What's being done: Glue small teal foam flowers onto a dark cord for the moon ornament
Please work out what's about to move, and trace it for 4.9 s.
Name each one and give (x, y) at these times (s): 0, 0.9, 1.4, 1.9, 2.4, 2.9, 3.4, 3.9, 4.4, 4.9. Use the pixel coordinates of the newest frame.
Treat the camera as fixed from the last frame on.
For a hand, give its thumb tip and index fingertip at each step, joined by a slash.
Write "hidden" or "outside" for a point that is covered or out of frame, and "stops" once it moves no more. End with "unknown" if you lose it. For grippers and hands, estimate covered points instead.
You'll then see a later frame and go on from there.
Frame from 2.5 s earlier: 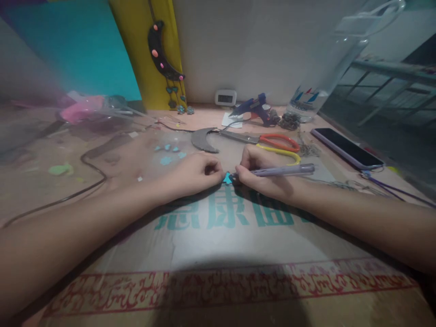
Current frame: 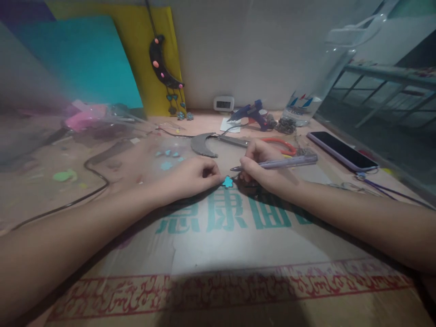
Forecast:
purple pen: (278, 163) (274, 171) (264, 177) (266, 177) (287, 168) (273, 173) (270, 174) (266, 174) stops
teal foam flower on a dark cord: (228, 183) (231, 173) stops
small teal foam flower: (182, 160) (182, 160) (185, 161) (203, 176) (229, 198) (229, 199) (228, 198) (228, 200) (229, 197) (229, 197)
left hand: (225, 179)/(217, 183) (168, 153)/(172, 155) (182, 161)/(185, 159) (187, 159)/(187, 158) (222, 194)/(228, 193) (215, 195)/(225, 200) stops
right hand: (239, 158)/(249, 161) (237, 158)/(234, 159) (230, 164)/(227, 168) (230, 164)/(228, 166) (246, 151)/(229, 164) (231, 179)/(247, 183) (230, 182)/(245, 185) (227, 185)/(243, 186) (232, 180)/(248, 183) (233, 178)/(248, 182)

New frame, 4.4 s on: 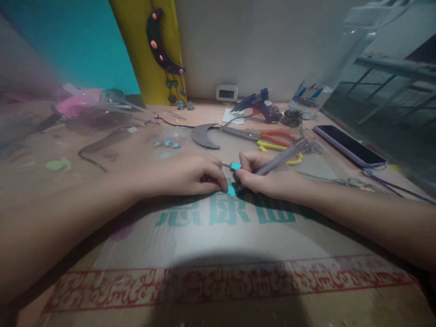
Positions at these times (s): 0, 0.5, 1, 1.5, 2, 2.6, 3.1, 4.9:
purple pen: (274, 163) (274, 164) (274, 163) (275, 163) (275, 164) (279, 149) stops
small teal foam flower: (232, 191) (232, 190) (231, 191) (231, 189) (231, 189) (227, 189) hidden (189, 155)
left hand: (217, 187)/(227, 195) (219, 187)/(228, 193) (218, 186)/(228, 193) (219, 186)/(226, 193) (218, 186)/(226, 194) (220, 189)/(227, 188) (187, 145)/(188, 149) (167, 153)/(171, 152)
right hand: (236, 173)/(252, 177) (237, 171)/(253, 176) (231, 172)/(247, 175) (237, 171)/(252, 174) (237, 173)/(254, 177) (242, 148)/(256, 156) (241, 146)/(255, 154) (238, 149)/(253, 157)

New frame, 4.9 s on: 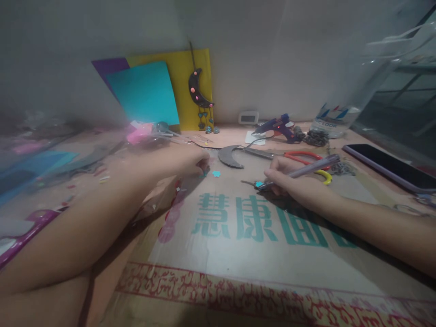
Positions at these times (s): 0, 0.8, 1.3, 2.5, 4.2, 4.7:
purple pen: (300, 172) (301, 184) (294, 184) (292, 182) (288, 186) (265, 153)
left hand: (199, 172)/(202, 171) (246, 200)/(248, 203) (243, 200)/(247, 204) (244, 199)/(245, 204) (220, 157)/(216, 162) (246, 161)/(253, 158)
right hand: (262, 170)/(277, 178) (255, 187)/(269, 189) (253, 188)/(267, 193) (256, 189)/(270, 192) (258, 177)/(255, 172) (264, 184)/(256, 176)

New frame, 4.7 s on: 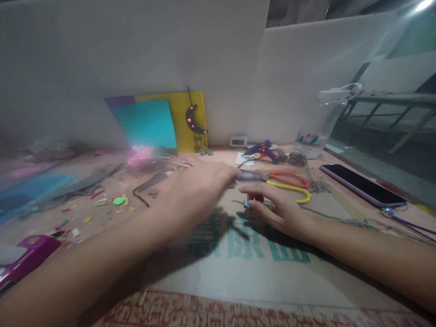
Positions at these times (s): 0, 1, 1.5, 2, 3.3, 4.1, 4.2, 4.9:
purple pen: (247, 177) (174, 150) hidden hidden hidden hidden hidden hidden
teal foam flower on a dark cord: (246, 203) (246, 203) (246, 203) (246, 203) (243, 201) (243, 201) (243, 202) (235, 187)
left hand: (231, 184)/(238, 181) (172, 133)/(169, 155) unknown
right hand: (250, 204)/(243, 196) (244, 216)/(235, 209) (247, 208)/(239, 203) (254, 196)/(246, 193) (246, 196)/(245, 195) (247, 194)/(248, 192) (245, 198)/(247, 197) (275, 187)/(264, 179)

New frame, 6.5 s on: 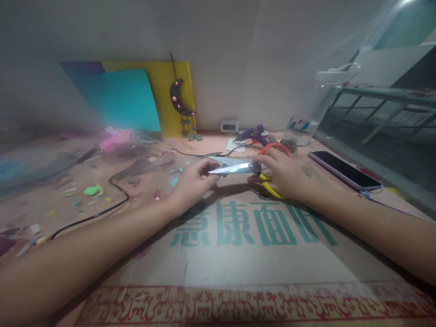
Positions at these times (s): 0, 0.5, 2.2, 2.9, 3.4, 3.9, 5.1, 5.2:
teal foam flower on a dark cord: (223, 173) (224, 175) (224, 171) (225, 170) (226, 172) (233, 183) stops
left hand: (218, 175)/(221, 170) (219, 175)/(221, 171) (223, 169)/(218, 175) (223, 169)/(220, 174) (222, 170)/(219, 178) (230, 179)/(227, 187) (232, 180)/(228, 184) (233, 183)/(229, 186)
right hand: (251, 177)/(251, 163) (251, 177)/(250, 163) (253, 169)/(254, 154) (265, 169)/(255, 159) (265, 167)/(260, 165) (236, 180)/(234, 183) (238, 180)/(239, 187) (237, 181)/(239, 187)

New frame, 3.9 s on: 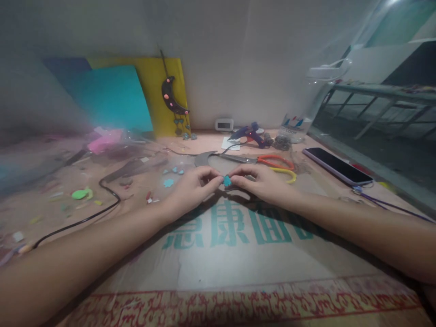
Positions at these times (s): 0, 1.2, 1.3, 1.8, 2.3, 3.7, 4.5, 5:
left hand: (224, 178)/(221, 186) (226, 179)/(222, 184) (227, 182)/(223, 185) (220, 188)/(224, 188) (228, 185)/(222, 192) stops
right hand: (230, 179)/(228, 182) (232, 179)/(234, 186) (231, 180)/(234, 186) (231, 182)/(232, 188) (231, 185)/(231, 189) (230, 186)/(230, 189) stops

